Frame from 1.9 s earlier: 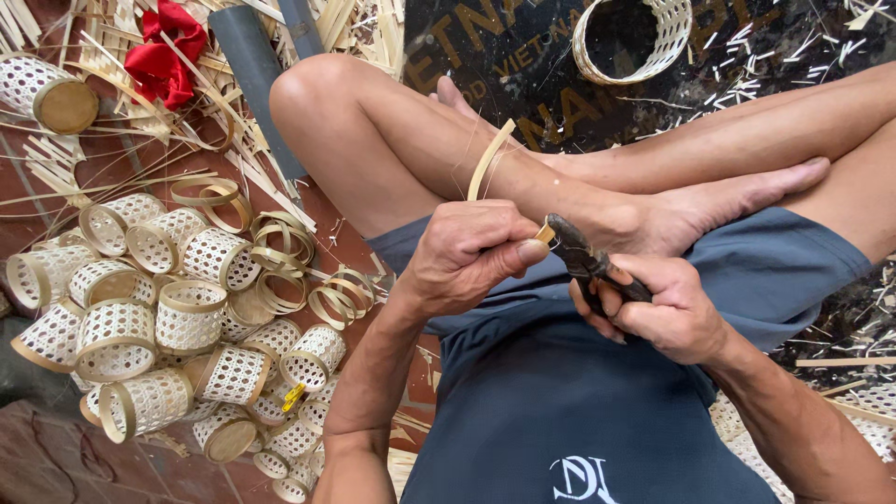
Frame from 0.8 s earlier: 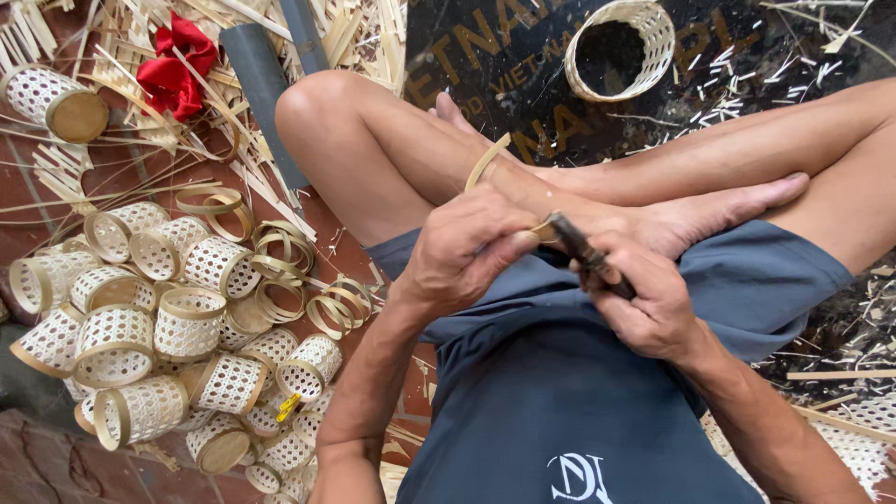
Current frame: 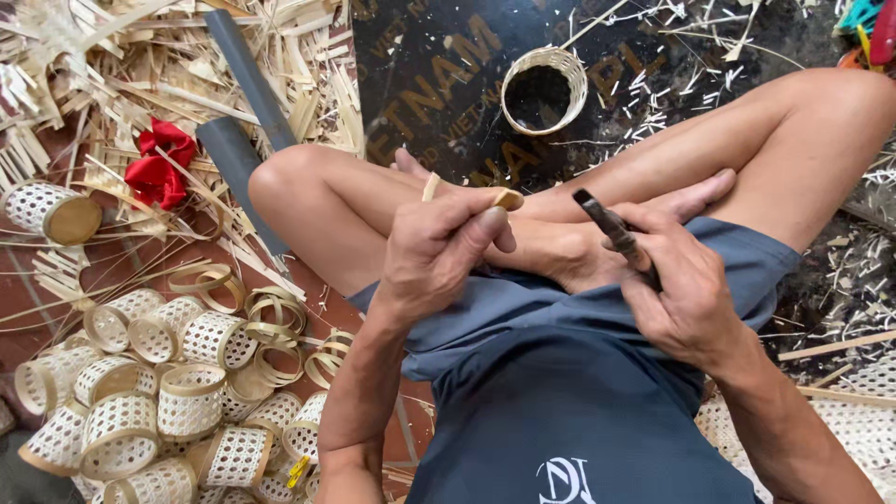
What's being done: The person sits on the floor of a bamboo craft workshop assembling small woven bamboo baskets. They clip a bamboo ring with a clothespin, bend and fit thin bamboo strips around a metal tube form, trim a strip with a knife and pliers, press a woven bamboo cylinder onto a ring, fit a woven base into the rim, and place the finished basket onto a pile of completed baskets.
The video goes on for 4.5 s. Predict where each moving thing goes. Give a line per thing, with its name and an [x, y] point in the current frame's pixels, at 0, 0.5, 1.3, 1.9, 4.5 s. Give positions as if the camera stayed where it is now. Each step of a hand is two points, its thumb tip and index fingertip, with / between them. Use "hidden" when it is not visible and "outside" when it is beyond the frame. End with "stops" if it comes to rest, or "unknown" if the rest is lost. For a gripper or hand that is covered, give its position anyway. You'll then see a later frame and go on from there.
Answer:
thin curved bamboo strip: [434, 189] [431, 200] [429, 203] [442, 213] [504, 160]
dark metal pliers: [613, 231] [575, 241] [569, 247] [551, 266] hidden
left hand: [494, 211]/[510, 194] [523, 229]/[528, 217] [507, 237]/[518, 219] [503, 253]/[501, 255] [493, 171]/[502, 127]
right hand: [627, 262]/[626, 245] [593, 263]/[596, 256] [591, 276]/[597, 275] [577, 297]/[569, 292] unknown

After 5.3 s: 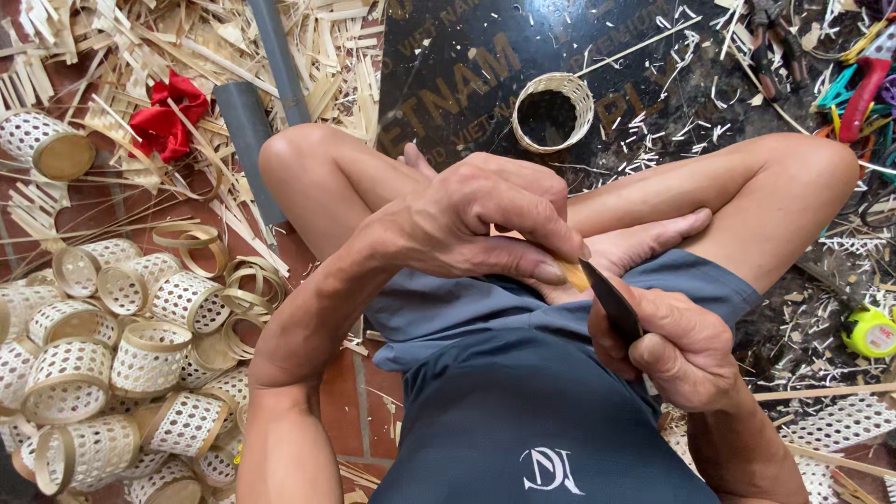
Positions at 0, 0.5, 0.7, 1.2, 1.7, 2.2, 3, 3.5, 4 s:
thin curved bamboo strip: [571, 273] [573, 299] [585, 312] [603, 313] [609, 314] [637, 354] [698, 240] outside hidden
knife with red handle: [612, 301] [612, 334] [613, 336] [625, 324] [632, 332] [612, 307] [596, 253] [699, 98] [702, 2]
thin split bamboo strip: hidden hidden hidden [639, 366] [678, 419] [698, 403] [655, 276] outside [566, 3]
left hand: [553, 280]/[576, 252] [552, 307]/[577, 286] [566, 318]/[580, 300] [565, 275]/[577, 251] [568, 262]/[580, 236] [561, 225]/[567, 205] [622, 128]/[648, 89] outside unknown
right hand: [650, 354]/[601, 292] [643, 374]/[598, 294] [641, 378]/[600, 307] [648, 386]/[607, 292] [617, 372]/[588, 321] [602, 340]/[597, 264] [585, 175]/[580, 133] outside outside

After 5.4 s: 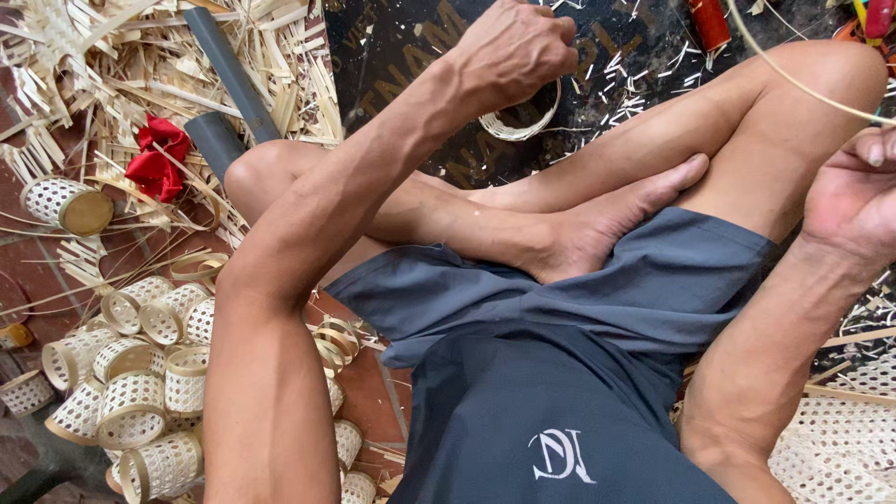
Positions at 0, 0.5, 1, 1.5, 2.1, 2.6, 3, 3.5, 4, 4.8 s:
woven bamboo cylinder basket: [519, 108] [519, 108] [519, 108] [525, 103] [527, 111] [528, 113] [527, 112] [527, 112] [534, 112] [509, 126]
thin curved bamboo strip: hidden [626, 147] [559, 119] [524, 64] [525, 72] [525, 74] [525, 73] [528, 74] [530, 75] [505, 89]
left hand: [551, 67]/[540, 65] [443, 120]/[469, 100] [491, 218]/[495, 200] [510, 181]/[520, 154] [525, 162]/[527, 137] [535, 147]/[533, 146] [535, 143]/[534, 144] [526, 139]/[527, 139] [534, 123]/[533, 123] [511, 156]/[504, 157]

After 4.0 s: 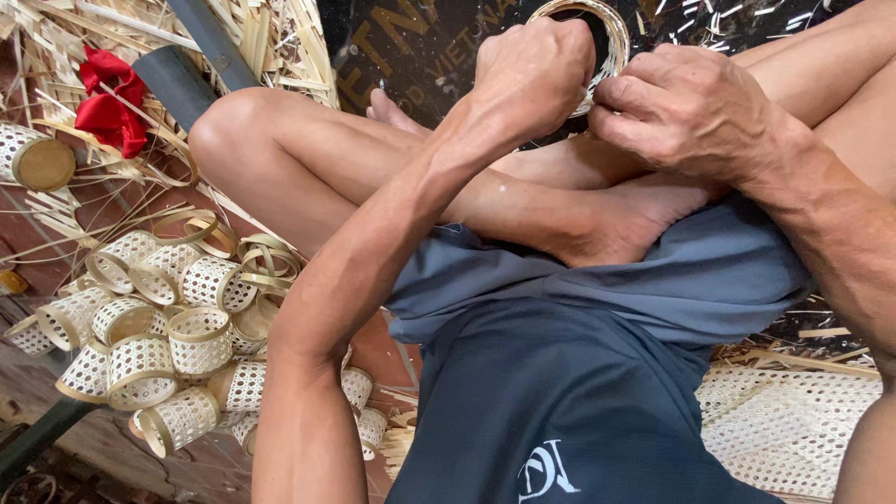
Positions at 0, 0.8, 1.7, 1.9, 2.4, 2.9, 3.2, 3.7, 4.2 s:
woven bamboo cylinder basket: [578, 56] [543, 76] [539, 82] [540, 79] [536, 84] [522, 118] [492, 180] [484, 188] [482, 192]
thin curved bamboo strip: [578, 4] [544, 24] [539, 32] [541, 28] [537, 28] [525, 65] [500, 122] [493, 135] [498, 162]
left hand: [575, 68]/[573, 68] [544, 116]/[535, 115] [544, 130]/[536, 124] [543, 131]/[535, 120] [523, 135]/[515, 129] [510, 188]/[514, 154] [492, 250]/[497, 219] [483, 256]/[487, 228] [479, 282]/[483, 260]
right hand: [619, 129]/[603, 113] [595, 142]/[577, 124] [582, 154]/[576, 137] [579, 154]/[580, 139] [578, 153]/[582, 137] [571, 174]/[572, 153] [570, 231]/[555, 212] [530, 235]/[518, 215] [554, 251]/[536, 233]

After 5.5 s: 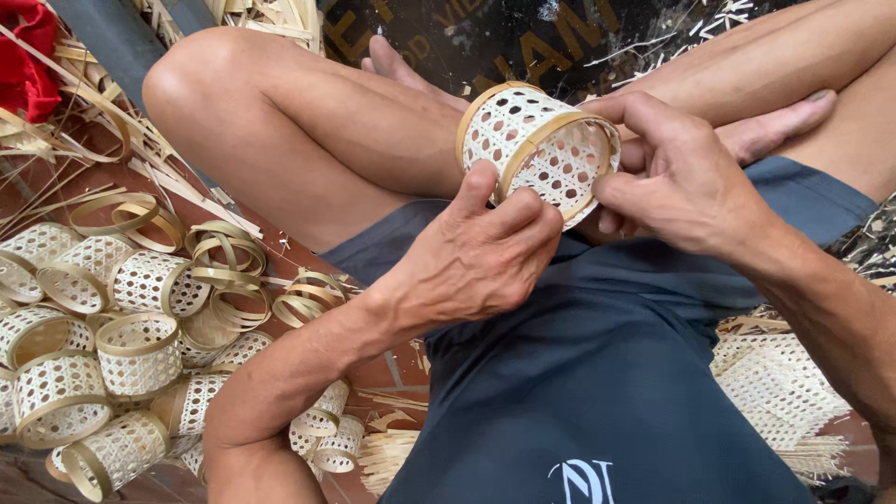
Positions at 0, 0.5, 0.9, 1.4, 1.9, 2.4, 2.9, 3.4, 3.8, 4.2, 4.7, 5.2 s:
woven bamboo cylinder basket: [538, 154] [527, 131] [513, 132] [518, 171] [510, 171] [510, 175] [506, 176] [505, 165] [493, 164] [486, 164] [484, 163] [477, 149]
thin curved bamboo strip: [546, 132] [523, 72] [480, 81] [518, 159] [515, 175] [514, 196] [509, 190] [508, 162] [498, 144] [490, 138] [490, 136] [489, 79]
left hand: [530, 259]/[536, 222] [489, 211]/[516, 192] [484, 204]/[518, 185] [486, 261]/[519, 229] [477, 259]/[500, 230] [487, 248]/[496, 232] [480, 251]/[496, 229] [484, 255]/[499, 225] [453, 248]/[482, 216] [412, 239]/[442, 207] [420, 233]/[453, 203] [461, 238]/[478, 208]
right hand: [601, 185]/[582, 120] [561, 122]/[586, 71] [524, 78]/[549, 72] [571, 247]/[549, 223] [576, 253]/[556, 226] [569, 236]/[555, 214] [561, 242]/[550, 216] [553, 247]/[531, 213] [531, 251]/[527, 229] [523, 250]/[518, 232] [523, 244]/[520, 230] [594, 160]/[575, 123]

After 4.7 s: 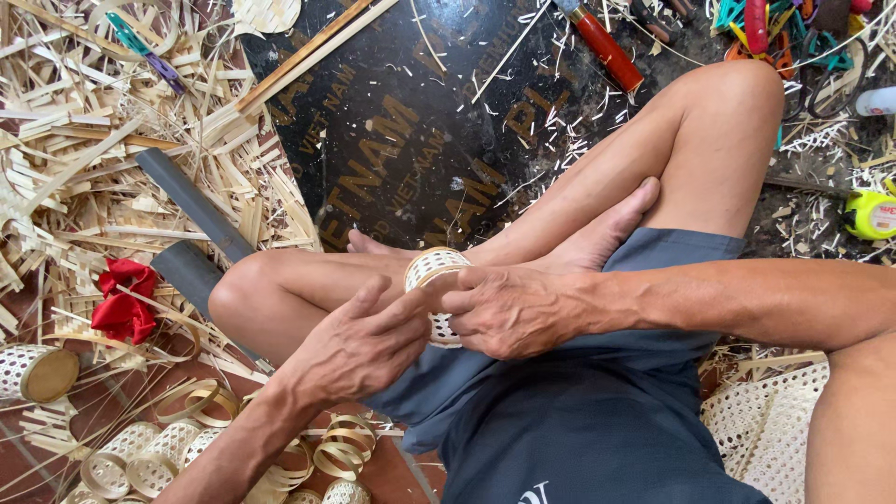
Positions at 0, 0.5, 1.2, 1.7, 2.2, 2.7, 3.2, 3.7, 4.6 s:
woven bamboo cylinder basket: [438, 291] [424, 285] [451, 261] [446, 255] [447, 269] [444, 274] [490, 270] [491, 285] [476, 183]
thin curved bamboo strip: [437, 272] [418, 241] hidden hidden hidden hidden hidden hidden hidden
left hand: [403, 355]/[421, 326] [429, 351]/[434, 325] [412, 244]/[411, 222] [411, 227]/[413, 213] [408, 252]/[422, 230] [415, 254]/[408, 236] [446, 247]/[454, 227] [458, 258]/[461, 245] [438, 190]/[421, 168]
right hand: [487, 343]/[482, 333] [489, 274]/[466, 256] [464, 223]/[464, 224] [451, 217]/[457, 221] [451, 232]/[469, 223] [446, 264]/[432, 230] [495, 227]/[499, 215] [492, 252]/[492, 243] [498, 154]/[499, 147]

